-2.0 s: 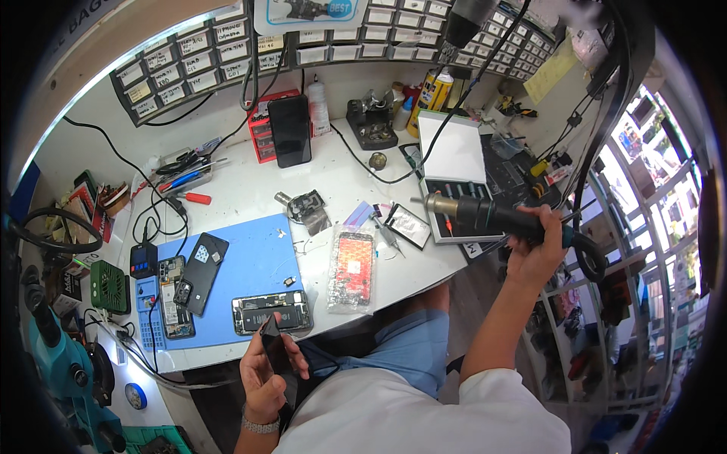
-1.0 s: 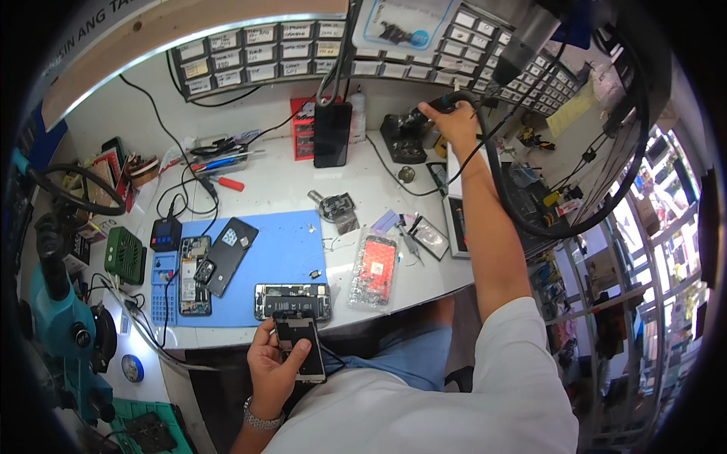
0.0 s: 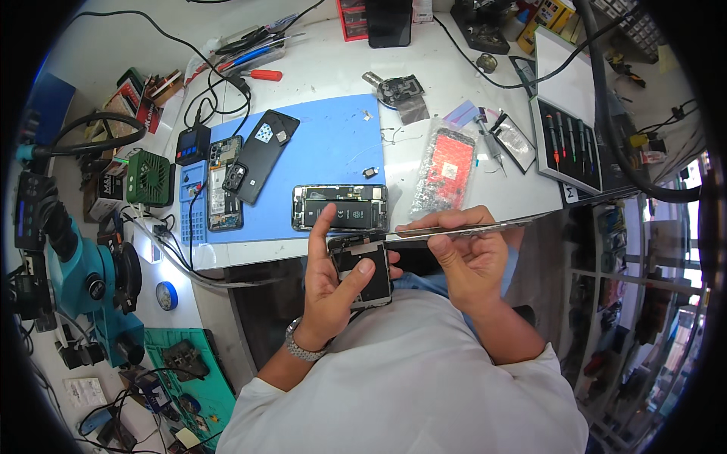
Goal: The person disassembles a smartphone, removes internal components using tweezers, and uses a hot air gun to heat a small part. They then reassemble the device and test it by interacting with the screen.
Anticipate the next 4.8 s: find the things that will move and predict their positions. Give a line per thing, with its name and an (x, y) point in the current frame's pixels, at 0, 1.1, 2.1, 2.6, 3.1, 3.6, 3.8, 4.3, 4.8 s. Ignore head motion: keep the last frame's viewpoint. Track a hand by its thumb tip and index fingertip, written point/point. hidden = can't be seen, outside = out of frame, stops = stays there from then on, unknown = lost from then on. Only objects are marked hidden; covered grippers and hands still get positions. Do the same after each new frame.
metal tweezers: (454, 230) (442, 236) (447, 246) (443, 239) (444, 247) (446, 236) (448, 250) (446, 253) (449, 246)
left hand: (368, 261)/(337, 207) (376, 270)/(327, 207) (360, 261)/(333, 209) (379, 268)/(332, 211) (380, 269)/(330, 210) (378, 267)/(335, 211) (376, 266)/(335, 211) (380, 270)/(337, 212) (384, 276)/(343, 214)
right hand: (435, 240)/(444, 222) (420, 247)/(428, 233) (421, 254)/(432, 240) (417, 253)/(426, 234) (412, 257)/(422, 241) (416, 249)/(425, 231) (415, 259)/(422, 243) stops

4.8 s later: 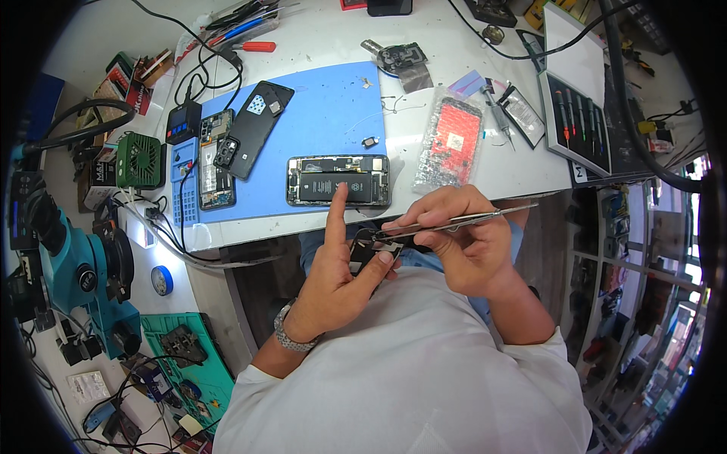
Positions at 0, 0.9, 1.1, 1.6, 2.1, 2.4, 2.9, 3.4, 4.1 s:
metal tweezers: (457, 221) (453, 201) (453, 199) (463, 205) (456, 221) (453, 222) (450, 226) (448, 230) (446, 211)
small black flex cable: hidden hidden hidden (367, 231) (360, 221) (357, 220) (358, 221) (357, 221) (359, 227)
left hand: (385, 253)/(342, 186) (388, 262)/(351, 194) (387, 263)/(350, 197) (383, 244)/(351, 189) (351, 221)/(359, 191) (346, 220)/(354, 189) (355, 228)/(340, 185) (353, 229)/(334, 184) (360, 241)/(333, 186)
right hand: (419, 235)/(423, 220) (423, 223)/(427, 207) (423, 223)/(428, 207) (430, 220)/(441, 202) (422, 230)/(437, 211) (418, 231)/(433, 214) (413, 233)/(427, 220) (411, 238)/(422, 225) (411, 228)/(420, 210)

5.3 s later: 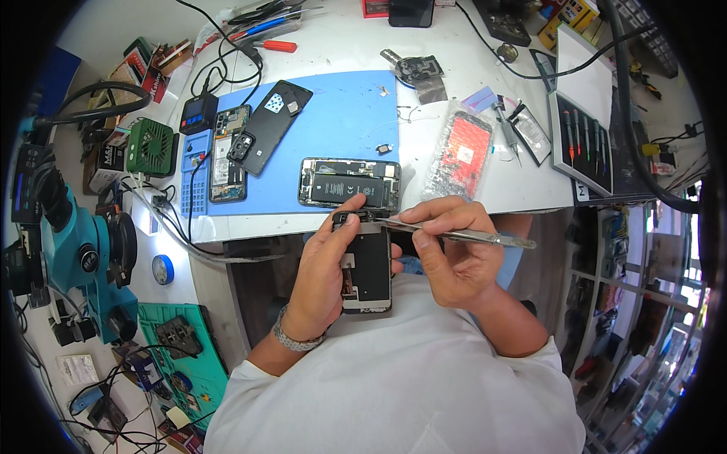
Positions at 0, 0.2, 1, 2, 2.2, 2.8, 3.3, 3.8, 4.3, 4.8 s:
metal tweezers: (457, 233) (449, 227) (446, 232) (429, 256) (429, 248) (431, 237) (428, 225) (428, 223) (423, 225) (421, 228)
left hand: (349, 213)/(364, 196) (348, 213)/(364, 196) (352, 219)/(349, 192) (336, 217)/(360, 199) (334, 215)/(359, 197) (336, 216)/(348, 190) (345, 225)/(354, 191) (352, 226)/(353, 189) (353, 226)/(356, 192) (353, 226)/(359, 193)
right hand: (418, 235)/(429, 225) (412, 232)/(420, 221) (399, 237)/(408, 221) (391, 247)/(402, 242) (397, 248)/(402, 239) (404, 235)/(401, 218) (410, 224)/(411, 216) stops

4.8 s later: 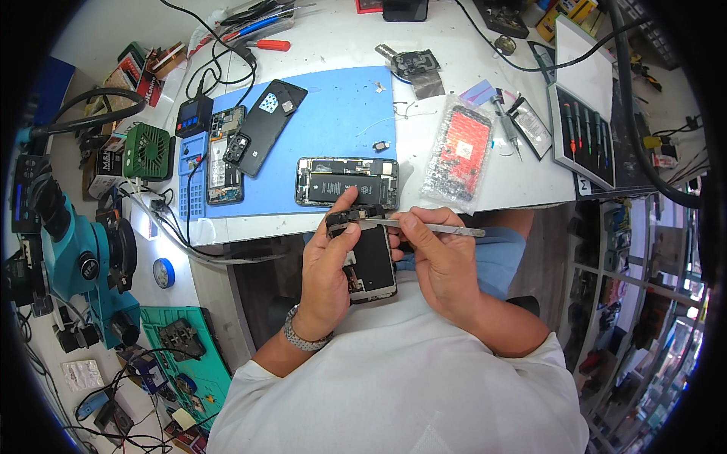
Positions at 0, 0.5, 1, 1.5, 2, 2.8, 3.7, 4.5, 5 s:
metal tweezers: (420, 226) (419, 226) (421, 226) (450, 223) (447, 231) (448, 224) (455, 236) (451, 258) (454, 231)
small black flex cable: (356, 215) (356, 215) (354, 216) (357, 224) (360, 230) (366, 235) (365, 237) (367, 237) (370, 243)
left hand: (350, 226)/(357, 191) (350, 227)/(357, 192) (340, 221)/(357, 190) (353, 223)/(364, 194) (355, 231)/(369, 197) (369, 245)/(374, 198) (370, 245)/(370, 196) (373, 248)/(370, 195) (378, 249)/(380, 203)
right hand: (414, 222)/(412, 211) (414, 223)/(413, 210) (412, 226)/(411, 218) (433, 232)/(456, 211) (418, 241)/(441, 222) (423, 232)/(445, 215) (425, 245)/(450, 229) (407, 263)/(432, 250) (423, 243)/(444, 225)

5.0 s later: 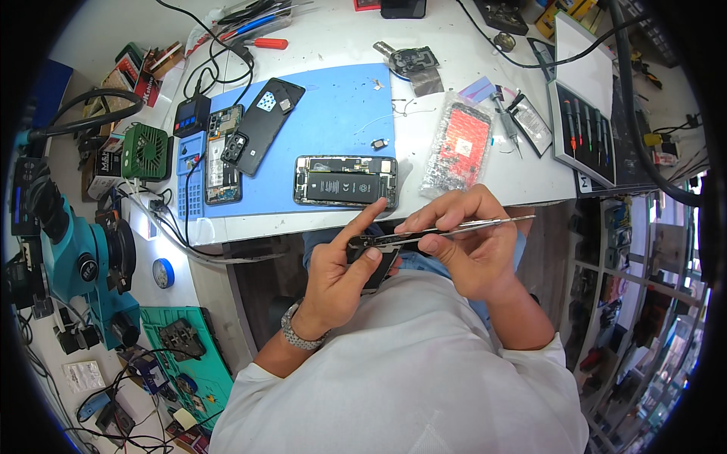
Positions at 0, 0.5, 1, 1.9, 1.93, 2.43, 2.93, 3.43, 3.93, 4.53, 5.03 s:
metal tweezers: (453, 229) (455, 215) (455, 211) (462, 229) (462, 229) (469, 239) (466, 242) (468, 241) (461, 252) (464, 250) (465, 236)
small black flex cable: (369, 242) (374, 247) (377, 250) (380, 256) (380, 257) (377, 247) (374, 243) (375, 243) (373, 243) (373, 244) (375, 251)
left hand: (377, 248)/(379, 201) (381, 256)/(386, 205) (383, 260)/(390, 206) (387, 267)/(395, 218) (387, 267)/(395, 217) (384, 257)/(391, 211) (380, 251)/(386, 206) (381, 251)/(386, 206) (380, 251)/(386, 207) (382, 253)/(387, 207) (385, 261)/(392, 211)
right hand: (422, 241)/(444, 223) (428, 226)/(446, 206) (426, 224)/(439, 207) (427, 248)/(450, 229) (428, 248)/(450, 229) (429, 256)/(454, 237) (425, 258)/(446, 242) (427, 257)/(451, 237) (420, 259)/(440, 248) (420, 257)/(439, 248) (425, 250)/(447, 235)

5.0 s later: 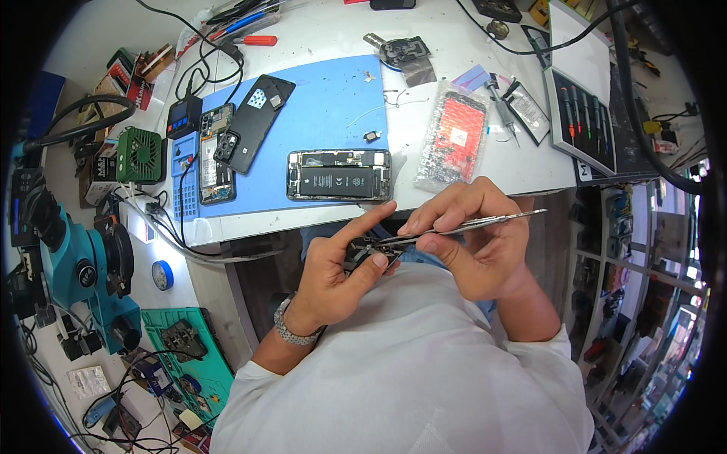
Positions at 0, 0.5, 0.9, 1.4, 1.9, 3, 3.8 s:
phone screen assembly: (373, 257) (375, 255) (378, 255) (378, 254) (369, 261) (336, 254) (335, 247)
metal tweezers: (461, 228) (458, 215) (455, 209) (456, 208) (455, 207) (411, 80) (440, 71)
small black flex cable: (370, 245) (374, 248) (376, 251) (377, 251) (372, 245) (343, 105) (351, 101)
left hand: (382, 256)/(387, 204) (380, 256)/(390, 205) (381, 260)/(394, 209) (381, 258)/(393, 206) (377, 248)/(379, 201) (340, 231)/(349, 199) (330, 250)/(338, 190)
right hand: (421, 243)/(442, 227) (420, 235)/(441, 215) (420, 230)/(433, 212) (421, 230)/(435, 210) (425, 225)/(442, 204) (379, 93)/(390, 81) (404, 72)/(417, 64)

